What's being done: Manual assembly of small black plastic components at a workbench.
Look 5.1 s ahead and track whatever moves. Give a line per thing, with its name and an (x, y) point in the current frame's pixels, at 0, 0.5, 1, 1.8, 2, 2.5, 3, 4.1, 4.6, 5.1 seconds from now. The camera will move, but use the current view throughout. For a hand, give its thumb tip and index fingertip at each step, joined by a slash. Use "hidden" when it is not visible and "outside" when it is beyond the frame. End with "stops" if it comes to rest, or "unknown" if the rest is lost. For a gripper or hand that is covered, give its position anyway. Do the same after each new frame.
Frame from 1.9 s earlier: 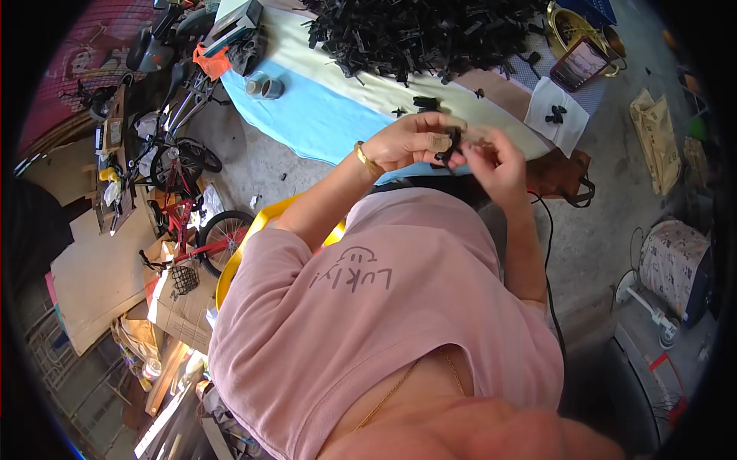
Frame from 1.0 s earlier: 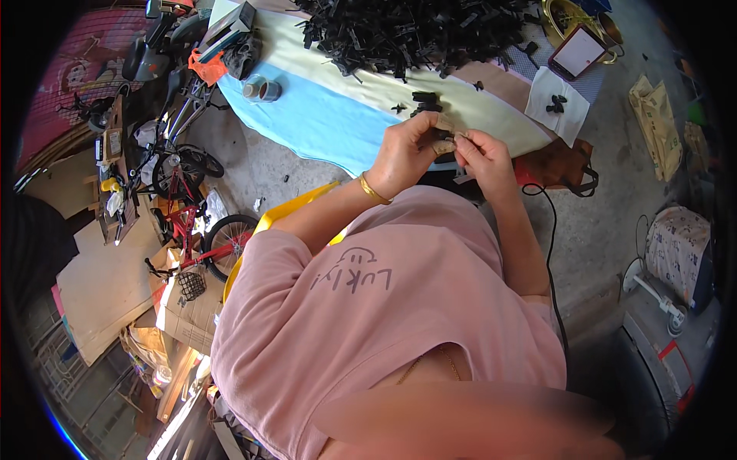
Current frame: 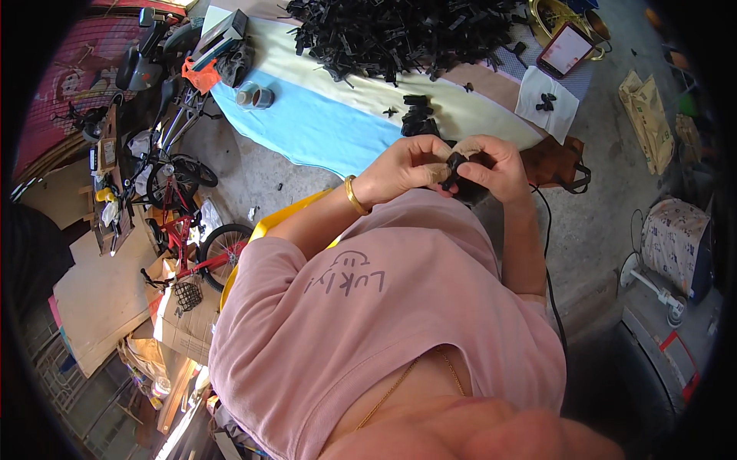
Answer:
small metal trimming knife: (473, 158) (455, 139) (446, 139) (481, 85) (480, 88) (476, 97) hidden (445, 137) (446, 135) (458, 143)
small black plastic part: (454, 168) (443, 129) (428, 140) (394, 116) (400, 117) hidden hidden hidden hidden hidden
small black plastic part: hidden hidden hidden hidden (473, 58) (467, 85) (427, 162) (432, 131) (431, 129) (438, 150)
left hand: (449, 176)/(453, 169) (438, 148)/(432, 134) (433, 150)/(432, 133) (400, 124)/(393, 107) (401, 131)/(394, 110) (387, 125)/(384, 113) (421, 140)/(439, 141) (434, 143)/(432, 126) (438, 142)/(433, 121) (434, 144)/(444, 127)
right hand: (463, 172)/(456, 157) (456, 142)/(453, 146) (445, 142)/(444, 153) (475, 88)/(485, 83) (472, 65)/(479, 54) (472, 101)/(477, 91) (439, 158)/(433, 144) (443, 140)/(440, 146) (442, 139)/(438, 147) (441, 148)/(452, 141)

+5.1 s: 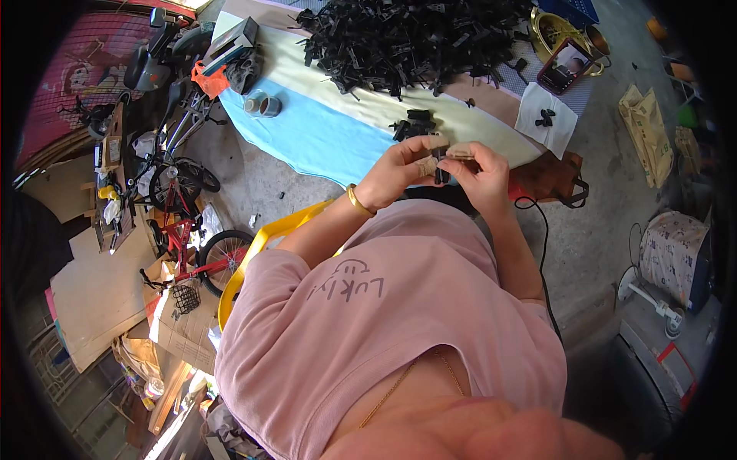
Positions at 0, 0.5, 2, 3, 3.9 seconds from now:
small metal trimming knife: (458, 158) (448, 146) (467, 163) (449, 140) (459, 143)
small black plastic part: (439, 164) (433, 142) hidden hidden hidden
small black plastic part: hidden hidden (448, 113) (431, 136) (441, 156)
left hand: (435, 158)/(445, 142) (440, 158)/(441, 130) (448, 149)/(447, 98) (441, 145)/(435, 121) (441, 164)/(435, 156)
right hand: (442, 162)/(453, 156) (451, 149)/(445, 159) (456, 129)/(466, 138) (451, 141)/(449, 150) (451, 153)/(447, 145)

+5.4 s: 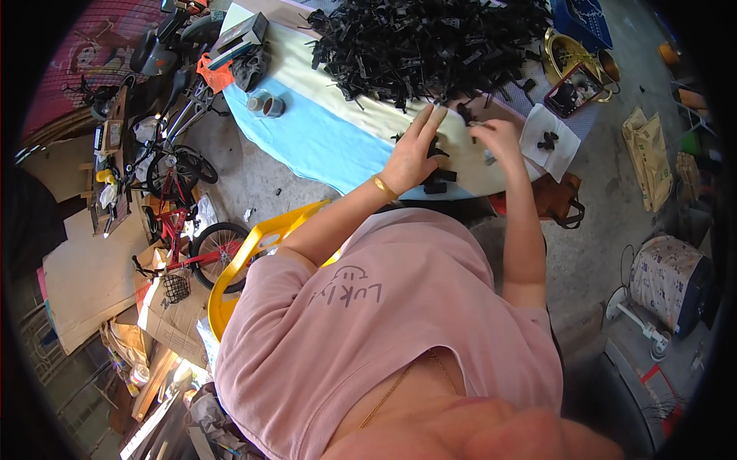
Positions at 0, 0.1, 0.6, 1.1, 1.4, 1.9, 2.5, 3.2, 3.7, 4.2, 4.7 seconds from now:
small metal trimming knife: (487, 155) (470, 168) (462, 137) (444, 150) (462, 149) (471, 174) (452, 155) (473, 126) (481, 113) (461, 139) (448, 141)
small black plastic part: (464, 113) (448, 124) (442, 134) (428, 150) (434, 150) (447, 187) (435, 151) hidden hidden hidden hidden
small black plastic part: hidden hidden hidden hidden hidden hidden hidden (471, 92) (467, 103) (443, 128) (432, 140)
left hand: (443, 159)/(445, 112) (448, 154)/(450, 103) (448, 151)/(451, 115) (441, 159)/(441, 142) (443, 168)/(441, 127) (434, 204)/(450, 170) (438, 165)/(437, 147) (429, 167)/(433, 142) (442, 150)/(432, 109) (446, 148)/(446, 120) (443, 150)/(439, 133)
right hand: (474, 130)/(478, 135) (460, 139)/(464, 146) (466, 142)/(458, 146) (446, 151)/(443, 162) (452, 155)/(450, 150) (458, 184)/(454, 175) (451, 160)/(449, 165) (470, 98)/(479, 92) (473, 117)/(477, 116) (463, 142)/(460, 139) (448, 144)/(445, 150)

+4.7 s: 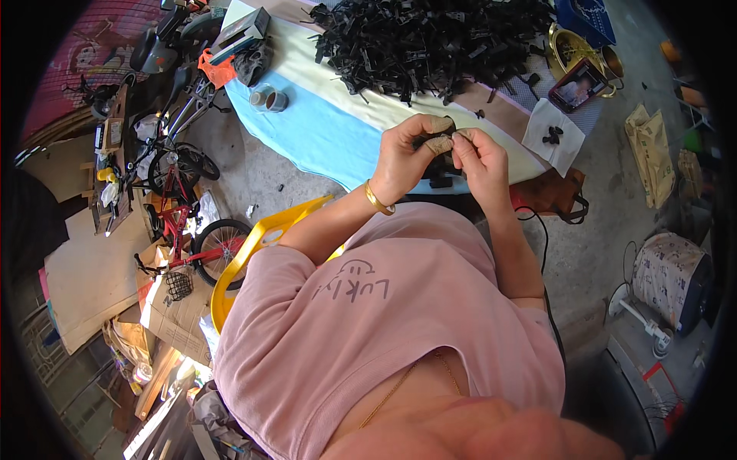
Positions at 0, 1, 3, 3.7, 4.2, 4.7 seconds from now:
small metal trimming knife: (455, 135) (465, 156) (463, 137) (454, 144) (456, 146) (461, 158)
small black plastic part: (439, 133) (447, 156) hidden hidden hidden hidden
small black plastic part: hidden hidden (450, 125) (441, 142) (441, 142) (439, 135)
left hand: (450, 143)/(445, 126) (458, 179)/(461, 146) (451, 143)/(450, 114) (448, 149)/(449, 133) (449, 153)/(448, 135) (435, 142)/(438, 129)
right hand: (455, 137)/(452, 144) (453, 155)/(458, 152) (470, 140)/(467, 140) (456, 147)/(455, 157) (459, 149)/(454, 163) (454, 163)/(455, 164)

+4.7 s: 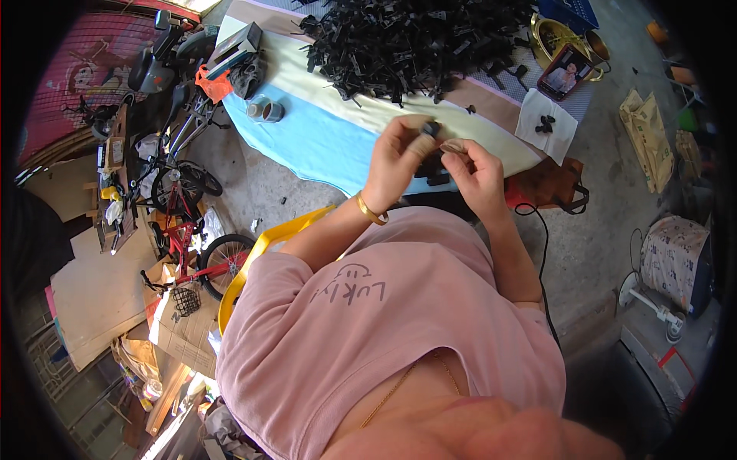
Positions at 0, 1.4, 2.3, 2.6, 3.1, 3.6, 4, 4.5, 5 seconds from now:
small metal trimming knife: (453, 149) (442, 149) (460, 103) (447, 142) (469, 139) (467, 138) (454, 138) (449, 140) (460, 152)
small black plastic part: (430, 129) (423, 148) hidden hidden (377, 140) stops
small black plastic part: hidden hidden (443, 104) (432, 127) (431, 119) (442, 139) (438, 134) (426, 147) (433, 140)
left hand: (426, 136)/(429, 124) (435, 157)/(435, 143) (419, 133)/(414, 115) (436, 141)/(438, 118) (437, 135)/(438, 108) (444, 157)/(444, 121) (440, 147)/(435, 130) (436, 145)/(435, 133) (426, 128)/(441, 117)
right hand: (446, 155)/(448, 156) (440, 154)/(434, 159) (450, 101)/(454, 101) (437, 146)/(439, 140) (459, 149)/(456, 143) (451, 141)/(455, 136) (454, 139)/(449, 141) (446, 144)/(443, 151) (454, 155)/(460, 144)

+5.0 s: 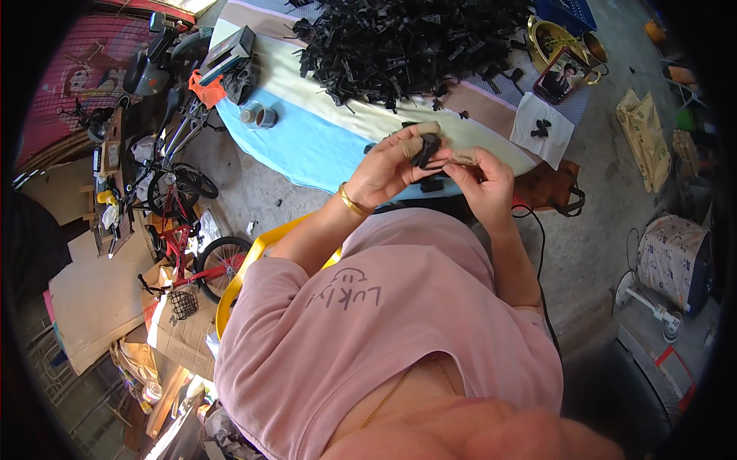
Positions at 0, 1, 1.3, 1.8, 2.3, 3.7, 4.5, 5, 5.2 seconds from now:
small metal trimming knife: (454, 162) (439, 150) (444, 127) (447, 104) (445, 162) (456, 152) (458, 154) (448, 159) (441, 155)
small black plastic part: (426, 149) (423, 152) (405, 145) hidden hidden hidden hidden hidden hidden
small black plastic part: hidden hidden hidden (447, 96) (438, 141) (440, 167) (443, 161) (431, 158) (422, 157)
left hand: (419, 138)/(434, 125) (433, 164)/(430, 144) (416, 155)/(412, 138) (413, 154)/(408, 133) (433, 137)/(447, 127) (443, 171)/(444, 128) (441, 174)/(435, 167) (436, 168)/(437, 152) (430, 162)/(429, 151)
right hand: (447, 165)/(453, 154) (439, 155)/(433, 164) (429, 132)/(432, 139) (441, 107)/(452, 107) (433, 164)/(438, 158) (443, 159)/(446, 146) (460, 160)/(452, 155) (446, 163)/(444, 173) (438, 159)/(438, 169)

